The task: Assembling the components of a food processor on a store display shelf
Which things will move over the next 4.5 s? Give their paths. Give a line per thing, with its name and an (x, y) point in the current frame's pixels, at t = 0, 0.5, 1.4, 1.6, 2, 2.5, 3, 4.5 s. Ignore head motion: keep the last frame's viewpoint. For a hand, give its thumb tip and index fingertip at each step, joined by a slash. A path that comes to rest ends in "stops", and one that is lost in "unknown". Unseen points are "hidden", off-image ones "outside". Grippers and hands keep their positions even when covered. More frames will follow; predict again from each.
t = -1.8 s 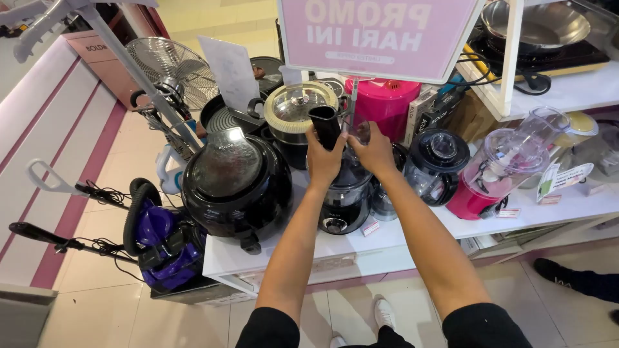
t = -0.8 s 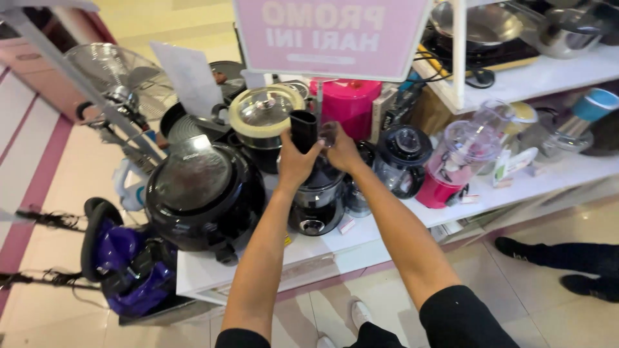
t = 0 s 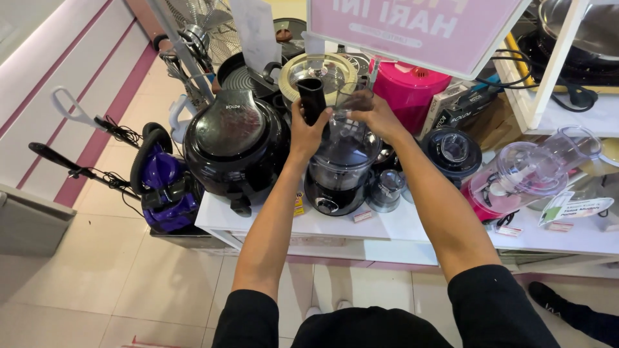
black food pusher: (311, 100) (307, 119) (288, 104) (257, 103) (236, 115) (231, 118) stops
clear lid with feed chute: (346, 135) (351, 130) (341, 128) (342, 133) (343, 133) (347, 129) (341, 127) (302, 113)
left hand: (332, 108)/(310, 98) (330, 127)/(303, 117) (311, 109)/(278, 104) (273, 112)/(239, 106) (251, 121)/(221, 121) (382, 116)/(350, 81) (377, 108)/(342, 83) (302, 69)/(273, 66)
right hand: (345, 116)/(348, 96) (349, 109)/(356, 97) (349, 112)/(364, 100) (348, 119)/(365, 106) (348, 124)/(367, 108) (348, 129)/(358, 109) (359, 128)/(370, 113) (345, 109)/(352, 111)

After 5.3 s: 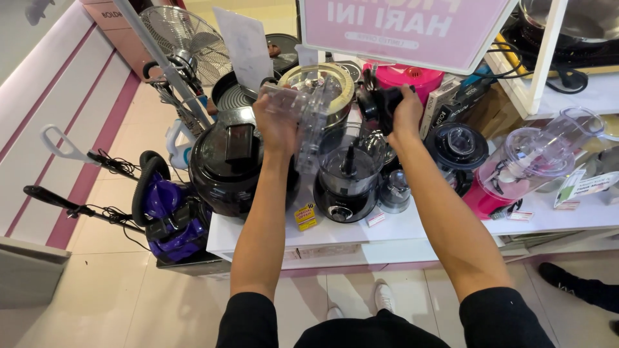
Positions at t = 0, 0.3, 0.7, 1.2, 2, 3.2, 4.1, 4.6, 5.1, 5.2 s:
clear lid with feed chute: (306, 121) (327, 161) (338, 163) (344, 159) (302, 155) (311, 156) (319, 134) (319, 109) (316, 103) (311, 89)
black ribbed disc: (389, 108) (377, 90) (358, 98) (351, 95) (380, 86) (400, 151) (394, 150) stops
black blade attachment: (368, 102) (362, 101) (351, 112) (338, 104) (282, 82) (312, 92) (344, 80) (400, 87) (413, 113) (406, 123)
left hand: (268, 92)/(270, 81) (313, 115)/(326, 97) (335, 135)/(344, 112) (318, 128)/(332, 104) (283, 134)/(274, 104) (324, 119)/(311, 103) (352, 114)/(335, 89) (345, 105)/(338, 77) (327, 80)/(298, 74) (317, 69)/(289, 64)
right hand: (398, 87)/(392, 92) (389, 75)/(379, 81) (375, 84)/(367, 92) (358, 87)/(358, 85) (392, 78)/(391, 79) (410, 130)/(409, 142) (384, 75)/(385, 75) (405, 76)/(413, 68) (415, 106)/(418, 99) (406, 114)/(412, 105)

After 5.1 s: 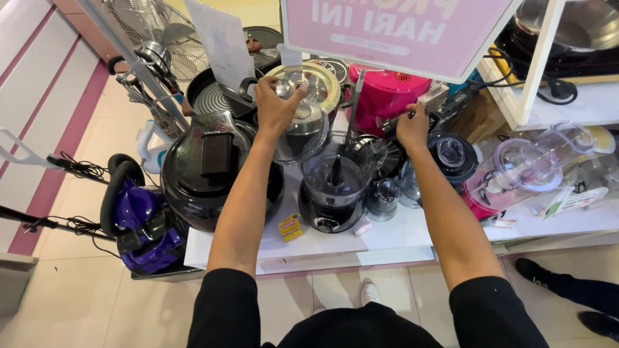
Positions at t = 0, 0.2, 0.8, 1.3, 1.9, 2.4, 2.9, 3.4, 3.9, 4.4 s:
clear lid with feed chute: (295, 124) (290, 109) (291, 86) (293, 90) (298, 93) stops
clear food processor bowl: (336, 176) (336, 176) (336, 176) (336, 176) (338, 157) (328, 124) (249, 111) (289, 136) (289, 145) (330, 180)
black blade attachment: (399, 123) (392, 132) (383, 149) hidden hidden hidden hidden (386, 151) stops
black spindle shaft: (336, 171) (336, 171) (336, 171) (336, 171) (336, 171) (336, 171) (336, 171) (341, 170) (393, 156) (411, 175)
left hand: (308, 91)/(277, 82) (298, 77)/(267, 70) (315, 71)/(287, 46) (327, 97)/(299, 61) (312, 134)/(310, 129) (300, 156)/(282, 131) (218, 156)/(217, 136) (242, 175)/(268, 158) (246, 187)/(267, 163) (312, 220)/(282, 173)
right hand: (401, 115)/(404, 108) (392, 123)/(398, 114) (382, 138)/(387, 132) (356, 125)/(361, 118) (359, 125)/(357, 131) (372, 99)/(365, 97) (349, 135)/(353, 129) (336, 167)/(343, 169) (395, 119)/(393, 128) (399, 141)/(391, 143)

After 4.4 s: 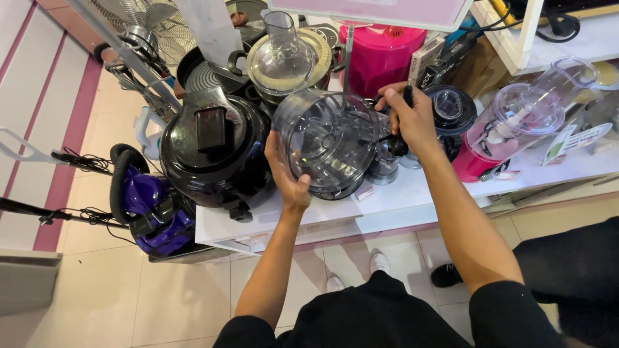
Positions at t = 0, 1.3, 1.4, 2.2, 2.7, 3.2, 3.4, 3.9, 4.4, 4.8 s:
clear food processor bowl: (325, 142) (334, 99) (323, 98) (287, 109) (292, 113) (286, 119) (293, 114) (302, 102) (304, 102) (310, 98)
black spindle shaft: (402, 124) hidden hidden (342, 128) (343, 123) (343, 118) (341, 127) hidden hidden hidden
left hand: (305, 174)/(273, 133) (294, 129)/(315, 112) (289, 127)/(308, 110) (244, 145)/(274, 128) (246, 149)/(278, 125) (241, 152)/(273, 125) (241, 153)/(274, 128) (252, 136)/(281, 119) (257, 136)/(283, 120) (265, 133)/(280, 112)
right hand: (388, 89)/(380, 93) (369, 109)/(359, 105) (358, 117)/(351, 115) (335, 131)/(338, 122) (331, 139)/(338, 130) (334, 119)/(336, 111) (335, 131)/(338, 124) (325, 132)/(327, 125) (325, 136)/(328, 132) (330, 141)/(332, 128)

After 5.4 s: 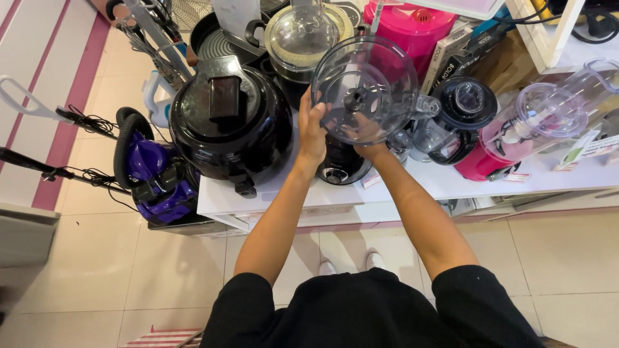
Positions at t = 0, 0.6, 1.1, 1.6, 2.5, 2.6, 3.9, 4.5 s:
clear food processor bowl: (364, 91) (353, 98) (352, 100) (350, 120) (353, 118) (352, 117) (348, 118) (355, 116)
black spindle shaft: (354, 102) (349, 108) (352, 117) stops
left hand: (321, 103)/(314, 85) (319, 95)/(322, 99) (316, 100)/(325, 102) (317, 108)/(320, 106) (328, 112)/(324, 110) (329, 113)/(323, 106) (321, 109)/(321, 98) (322, 113)/(319, 88)
right hand: (352, 114)/(364, 99) (360, 141)/(360, 138) (392, 84)/(395, 93) (391, 108)/(394, 122) (393, 106)/(392, 112) (392, 104)/(390, 106) (389, 105)/(389, 108) (395, 89)/(404, 66)

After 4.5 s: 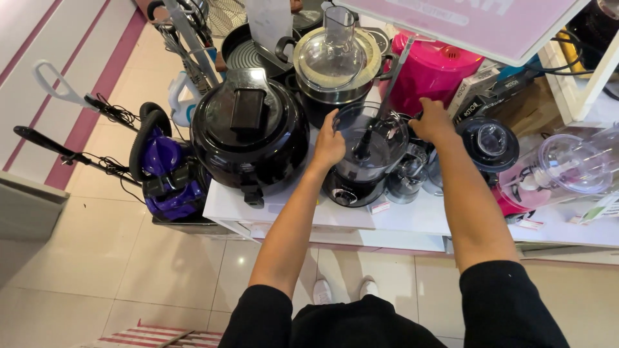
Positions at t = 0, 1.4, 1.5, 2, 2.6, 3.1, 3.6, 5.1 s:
black ribbed disc: hidden hidden hidden hidden (406, 128) (414, 112) (397, 94) (389, 84)
black blade attachment: (416, 124) (383, 114) (379, 115) (379, 113) (380, 116) (379, 120) stops
left hand: (337, 136)/(337, 111) (378, 131)/(366, 98) (386, 123)/(376, 97) (389, 124)/(372, 103) (384, 131)/(371, 113) (384, 134)/(371, 117) (385, 136)/(373, 123) (384, 140)/(374, 122)
right hand: (411, 121)/(422, 100) (387, 99)/(387, 95) (380, 105)/(378, 96) (422, 97)/(421, 98) (411, 135)/(425, 123) (423, 115)/(437, 101) (402, 96)/(420, 81) (412, 148)/(422, 117)

